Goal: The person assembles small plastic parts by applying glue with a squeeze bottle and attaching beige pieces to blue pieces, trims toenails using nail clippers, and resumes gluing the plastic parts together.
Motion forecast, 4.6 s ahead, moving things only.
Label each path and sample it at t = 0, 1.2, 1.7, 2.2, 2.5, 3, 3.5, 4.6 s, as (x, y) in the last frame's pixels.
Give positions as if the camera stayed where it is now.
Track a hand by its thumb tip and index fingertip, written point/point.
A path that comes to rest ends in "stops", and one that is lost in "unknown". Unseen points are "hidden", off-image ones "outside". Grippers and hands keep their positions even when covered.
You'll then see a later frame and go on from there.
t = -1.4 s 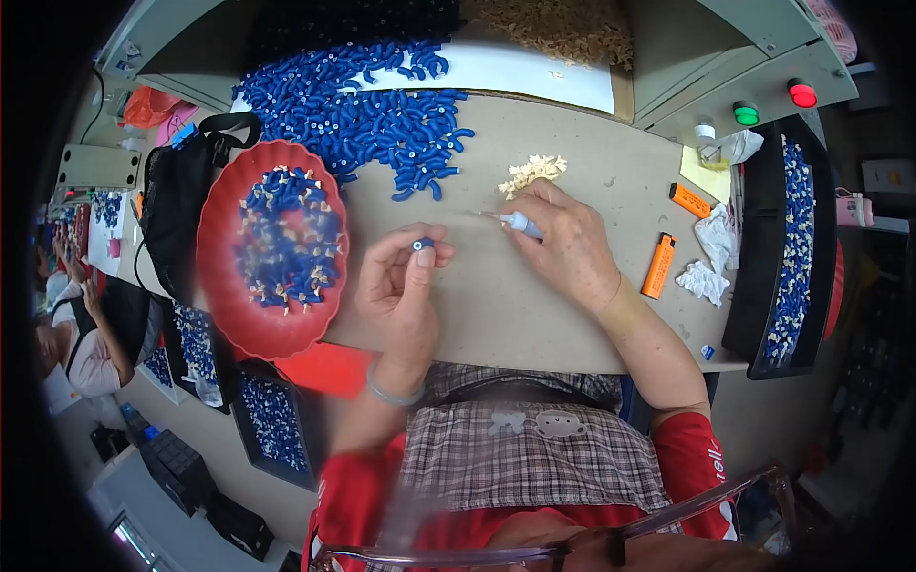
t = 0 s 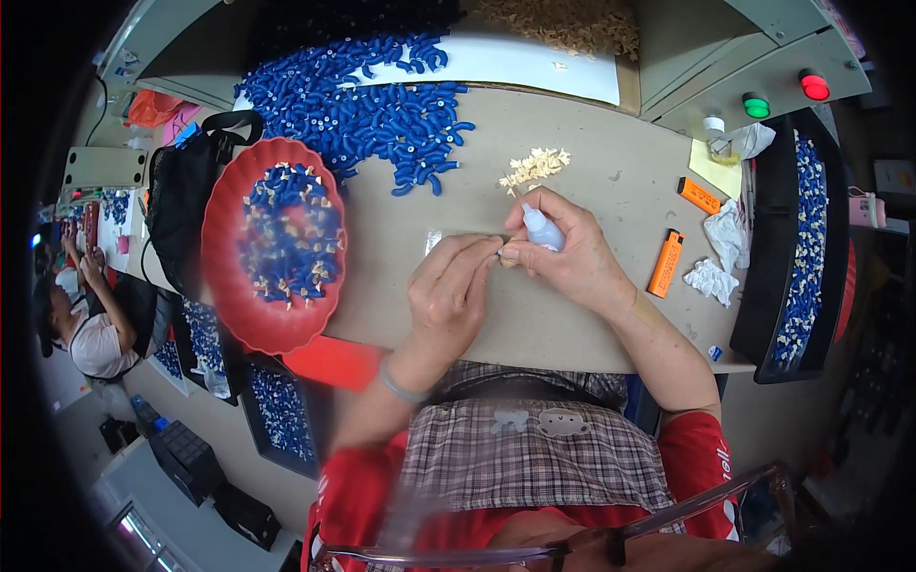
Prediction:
glue squeeze bottle: (542, 230) (567, 209) (546, 201) (593, 196) (593, 192) (579, 224) stops
blue plastic piece: hidden hidden (470, 222) (480, 229) (489, 230) (487, 240) stops
left hand: (489, 253)/(494, 240) (444, 200)/(444, 190) (473, 227)/(483, 213) (480, 235)/(486, 216) (487, 238)/(492, 219) (489, 241)/(492, 227) stops
right hand: (504, 249)/(512, 229) (532, 219)/(530, 207) (530, 209)/(532, 184) (561, 198)/(580, 158) (571, 196)/(583, 152) (561, 226)/(575, 179) stops

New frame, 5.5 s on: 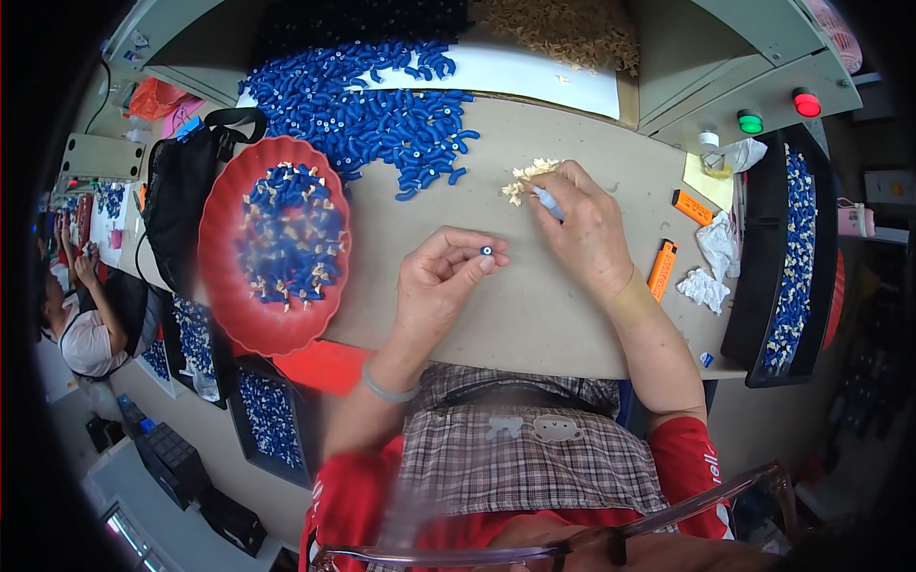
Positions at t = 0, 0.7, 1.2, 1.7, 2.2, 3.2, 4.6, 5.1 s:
glue squeeze bottle: (550, 203) (559, 218) (560, 237) (550, 241) (542, 237) (576, 225) stops
beige plastic piece: hidden (536, 212) (510, 254) (506, 259) hidden hidden hidden hidden
right hand: (541, 204)/(540, 187) (548, 215)/(548, 202) (518, 255)/(522, 247) (514, 261)/(518, 258) (507, 259)/(511, 251) (553, 215)/(538, 177) (559, 230)/(572, 181) (559, 229)/(570, 183)

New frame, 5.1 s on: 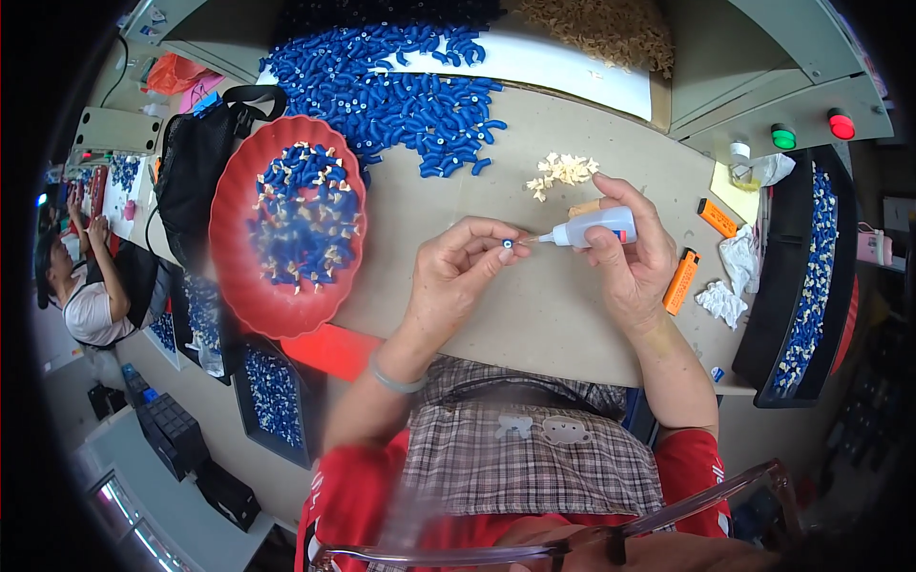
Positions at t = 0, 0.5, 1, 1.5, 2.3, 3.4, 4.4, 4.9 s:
glue squeeze bottle: (597, 227) (598, 229) (597, 230) (612, 194) (558, 199) (573, 243) (593, 230) (595, 220)
blue plastic piece: (508, 245) (506, 246) (505, 243) (504, 243) (510, 248) (523, 262) hidden hidden
left hand: (509, 249)/(514, 231) (509, 250)/(513, 237) (512, 250)/(506, 235) (509, 250)/(506, 236) (510, 254)/(512, 240) (515, 256)/(519, 249) (451, 187)/(468, 164) (479, 193)/(486, 181)
right hand: (583, 229)/(597, 182) (582, 232)/(598, 184) (580, 236)/(598, 188) (593, 203)/(603, 170) (549, 201)/(549, 184) (537, 259)/(538, 253) (560, 235)/(555, 213) (583, 225)/(582, 199)

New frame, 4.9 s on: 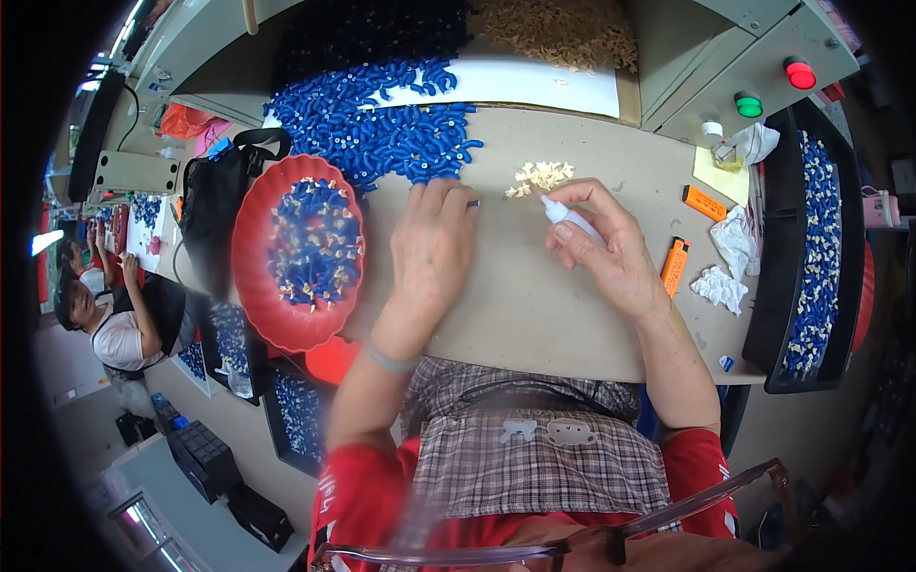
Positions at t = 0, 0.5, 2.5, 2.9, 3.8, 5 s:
glue squeeze bottle: (571, 220) (580, 213) (569, 239) (568, 238) (582, 201) (561, 245)
blue plastic piece: (472, 203) (493, 256) hidden (495, 256) (500, 261) (507, 262)
left hand: (466, 209)/(470, 197) (491, 261)/(499, 245) unknown
right hand: (559, 227)/(556, 203) (561, 222)/(575, 186) (564, 243)/(577, 212) (562, 241)/(575, 211) (558, 205)/(563, 194) (526, 263)/(527, 256)

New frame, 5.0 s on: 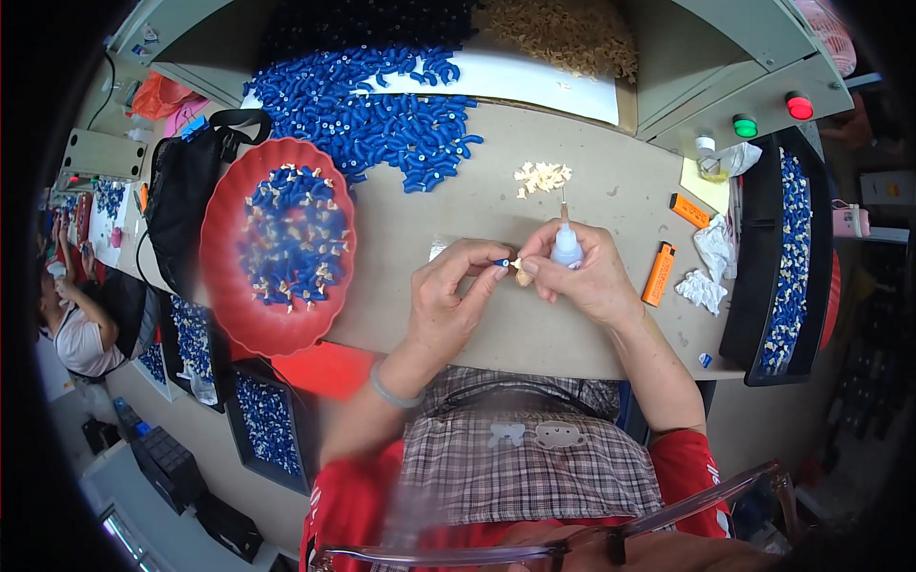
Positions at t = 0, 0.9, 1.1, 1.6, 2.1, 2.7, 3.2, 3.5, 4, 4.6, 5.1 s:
glue squeeze bottle: (567, 247) (561, 257) (615, 239) (642, 209) (631, 209) stops
beige plastic piece: (517, 263) (513, 266) (456, 258) hidden hidden hidden hidden hidden hidden hidden hidden
left hand: (502, 269)/(503, 253) (503, 271)/(506, 262) (436, 261)/(439, 249) (413, 283)/(428, 267) (514, 427)/(530, 410) (484, 376)/(487, 363) (497, 366)/(496, 367) (500, 353)/(501, 356) (508, 351)/(510, 350) (517, 355)/(510, 357) (517, 348)/(516, 344)
right hand: (525, 264)/(525, 257) (522, 263)/(525, 262) (581, 244)/(578, 232) (620, 210)/(617, 179) (577, 411)/(565, 396) (550, 396)/(537, 385) (546, 400)/(543, 396) (511, 384)/(505, 372) (515, 351)/(509, 345) (528, 360)/(517, 349) (506, 340)/(502, 330)

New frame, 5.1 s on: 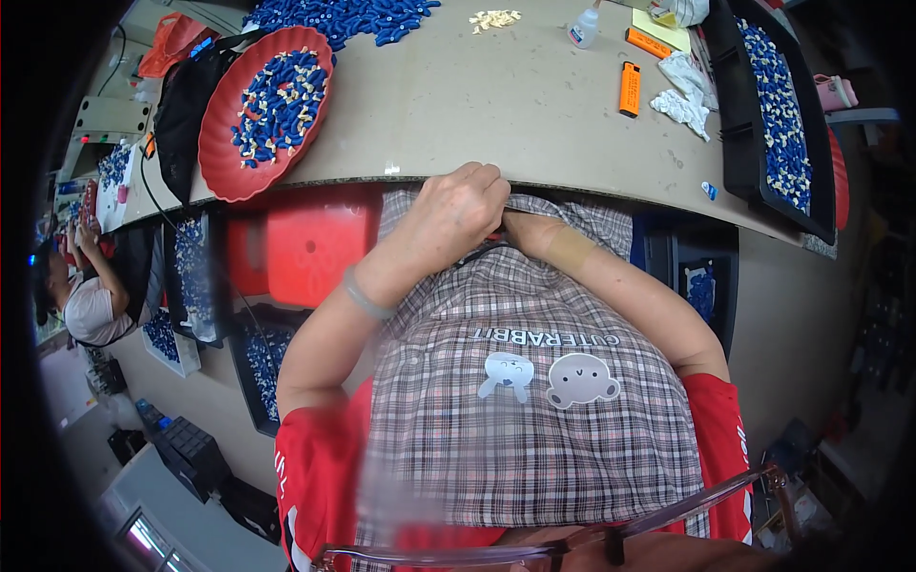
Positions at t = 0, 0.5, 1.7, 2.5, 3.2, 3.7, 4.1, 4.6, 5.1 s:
left hand: (497, 201)/(495, 195) (501, 207)/(498, 201) (466, 203)/(463, 198) (486, 261)/(502, 243) (486, 259)/(495, 244) (497, 275)/(501, 263) (467, 237)/(478, 212) (466, 219)/(466, 195) (472, 242)/(487, 224)
right hand: (498, 228)/(495, 224) (493, 236)/(490, 232) (511, 241)/(507, 234) (511, 255)/(498, 249) (503, 261)/(491, 259) (525, 268)/(507, 271) (517, 269)/(515, 265) (479, 197)/(508, 210) (485, 234)/(519, 219)

